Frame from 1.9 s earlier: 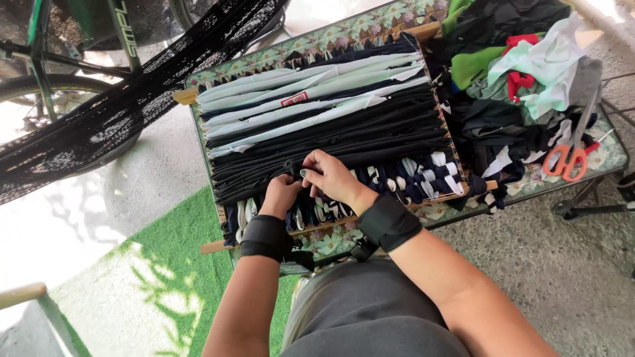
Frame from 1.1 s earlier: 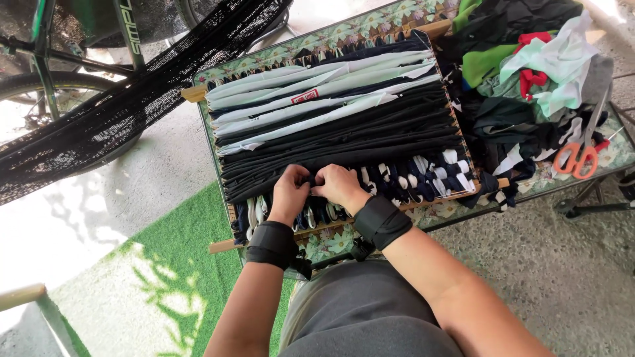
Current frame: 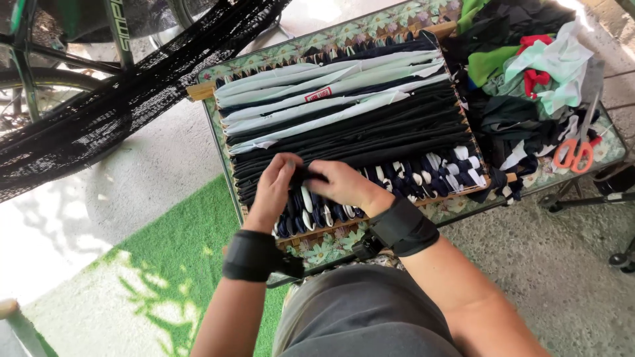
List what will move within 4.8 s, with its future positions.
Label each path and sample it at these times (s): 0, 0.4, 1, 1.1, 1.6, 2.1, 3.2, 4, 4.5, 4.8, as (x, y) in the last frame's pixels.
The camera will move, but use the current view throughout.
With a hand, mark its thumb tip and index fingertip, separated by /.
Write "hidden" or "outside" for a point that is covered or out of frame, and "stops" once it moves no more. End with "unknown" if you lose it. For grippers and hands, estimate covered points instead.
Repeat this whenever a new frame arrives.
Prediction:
black fabric strip: (303, 175) (326, 156) (323, 194) (321, 192) (301, 194) (291, 191) (314, 173) (313, 178) (297, 185) (285, 188)
left hand: (294, 174)/(304, 169) (313, 187)/(316, 186) (322, 197)/(325, 193) (321, 196)/(327, 188) (290, 200)/(283, 193) (278, 199)/(275, 190) (311, 186)/(312, 187) (309, 189)/(313, 185) (286, 190)/(287, 185) (271, 195)/(258, 188)
right hand: (307, 189)/(305, 174) (336, 161)/(329, 157) (327, 191)/(330, 190) (327, 194)/(325, 194) (330, 178)/(331, 181) (309, 190)/(309, 174) (321, 184)/(322, 176) (317, 185)/(315, 186) (329, 169)/(324, 168) (319, 180)/(319, 179)

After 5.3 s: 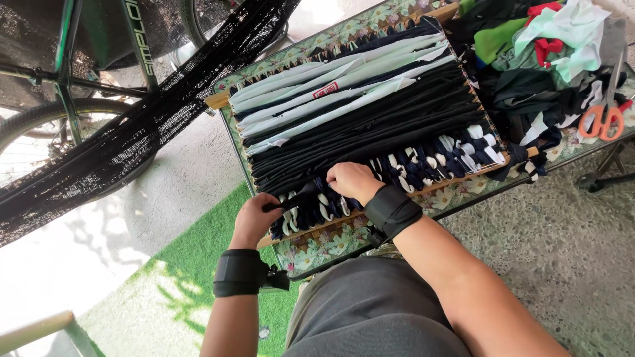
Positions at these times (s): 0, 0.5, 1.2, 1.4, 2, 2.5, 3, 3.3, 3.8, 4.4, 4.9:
black fabric strip: (291, 201) (307, 157) (307, 171) (310, 176) (300, 184) (293, 189) (296, 183) (289, 192) (296, 174) (297, 190) (275, 198)
left hand: (279, 207)/(276, 204) (299, 167)/(307, 173) (309, 185)/(305, 184) (309, 184)/(307, 185) (299, 188)/(300, 179) (285, 196)/(278, 192) (284, 192)/(283, 180) (278, 199)/(281, 193) (294, 197)/(296, 194) (294, 193)/(295, 193) (255, 201)/(253, 194)
right hand: (332, 183)/(331, 182) (307, 165)/(303, 159) (315, 178)/(316, 171) (316, 182)/(317, 177) (314, 187)/(317, 180) (326, 182)/(326, 182) (328, 180)/(322, 172) (293, 199)/(287, 187) (300, 179)/(297, 175) (304, 194)/(303, 188) (310, 178)/(309, 178)

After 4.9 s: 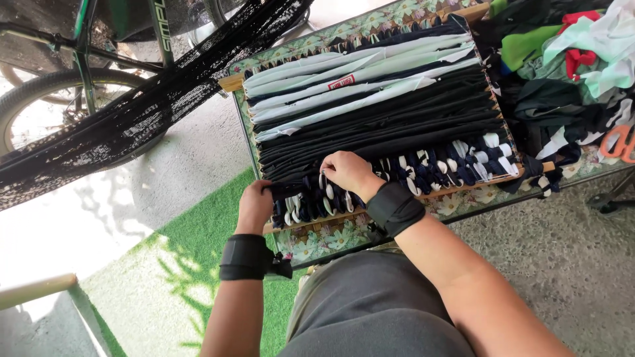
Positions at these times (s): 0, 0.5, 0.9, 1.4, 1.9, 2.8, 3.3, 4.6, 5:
black fabric strip: (286, 187) (288, 189) (302, 183) (312, 176) (305, 183) (288, 195) (308, 167) (307, 181) (305, 188)
left hand: (266, 189)/(264, 182) (273, 193)/(273, 188) (292, 161)/(296, 167) (304, 183)/(304, 178) (296, 182)/(298, 185) (273, 197)/(276, 190) (292, 174)/(297, 176) (303, 189)/(299, 190) (300, 193)/(303, 188)
right hand: (323, 170)/(322, 170) (334, 173)/(330, 170) (310, 182)/(311, 175) (318, 177)/(313, 175) (311, 187)/(305, 184) (316, 187)/(314, 186) (307, 175)/(307, 176) (311, 181)/(312, 171) (309, 190)/(310, 187)

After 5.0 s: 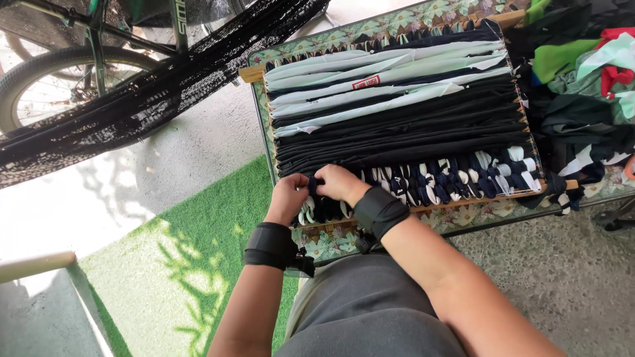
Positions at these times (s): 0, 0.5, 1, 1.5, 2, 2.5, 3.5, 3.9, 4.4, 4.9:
black fabric strip: (312, 184) (300, 186) (300, 186) (308, 175) (301, 179) (298, 186) (311, 182) (300, 183) (300, 185) (296, 181)
left hand: (306, 190)/(310, 185) (286, 187)/(288, 180) (289, 186)/(287, 179) (300, 179)/(304, 177) (303, 185)/(295, 182) (294, 189)/(294, 182) (303, 189)/(295, 186) (294, 191)/(289, 185) (301, 192)/(294, 179) (294, 186)/(286, 181)
right hand: (315, 187)/(317, 183) (319, 188)/(317, 185) (312, 178)/(317, 177) (313, 183)/(309, 176) (309, 186)/(305, 178) (310, 179)/(306, 177) (313, 187)/(307, 181) (306, 188)/(305, 181) (311, 192)/(301, 183) (303, 183)/(298, 176)

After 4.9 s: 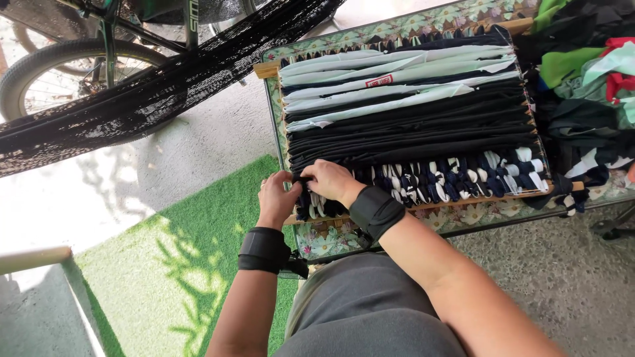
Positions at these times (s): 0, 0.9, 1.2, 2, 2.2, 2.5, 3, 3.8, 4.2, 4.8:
left hand: (298, 184)/(291, 179) (297, 189)/(294, 191) (297, 193)/(294, 195) (298, 193)/(295, 188) (298, 194)/(295, 191) (292, 188)/(292, 185) (295, 191)/(292, 187) (295, 192)/(295, 189) (303, 185)/(307, 182) (347, 192)/(347, 179)
right hand: (308, 181)/(303, 174) (308, 186)/(309, 183) (309, 187)/(311, 186) (314, 188)/(312, 185) (322, 181)/(317, 176) (328, 182)/(324, 182) (314, 186)/(309, 182) (311, 183)/(310, 184) (343, 182)/(343, 179) (405, 215)/(408, 176)

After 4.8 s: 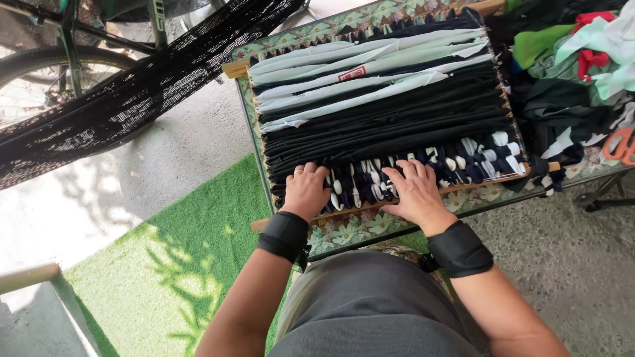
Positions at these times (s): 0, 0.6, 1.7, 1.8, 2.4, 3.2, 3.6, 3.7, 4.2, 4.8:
black fabric strip: hidden hidden hidden hidden hidden outside outside outside outside (480, 142)
left hand: (326, 191)/(325, 179) (335, 194)/(321, 181) (341, 180)/(343, 172) (315, 180)/(320, 174) (272, 171)/(276, 168) (463, 116)/(467, 105) (479, 138)/(484, 139) (478, 134)/(478, 136) (466, 141)/(458, 143) (465, 150)/(461, 151)
right hand: (384, 210)/(385, 171) (389, 210)/(389, 165) (409, 206)/(409, 156) (408, 206)/(410, 157) (411, 207)/(413, 157) outside outside outside outside (487, 143)/(486, 136)

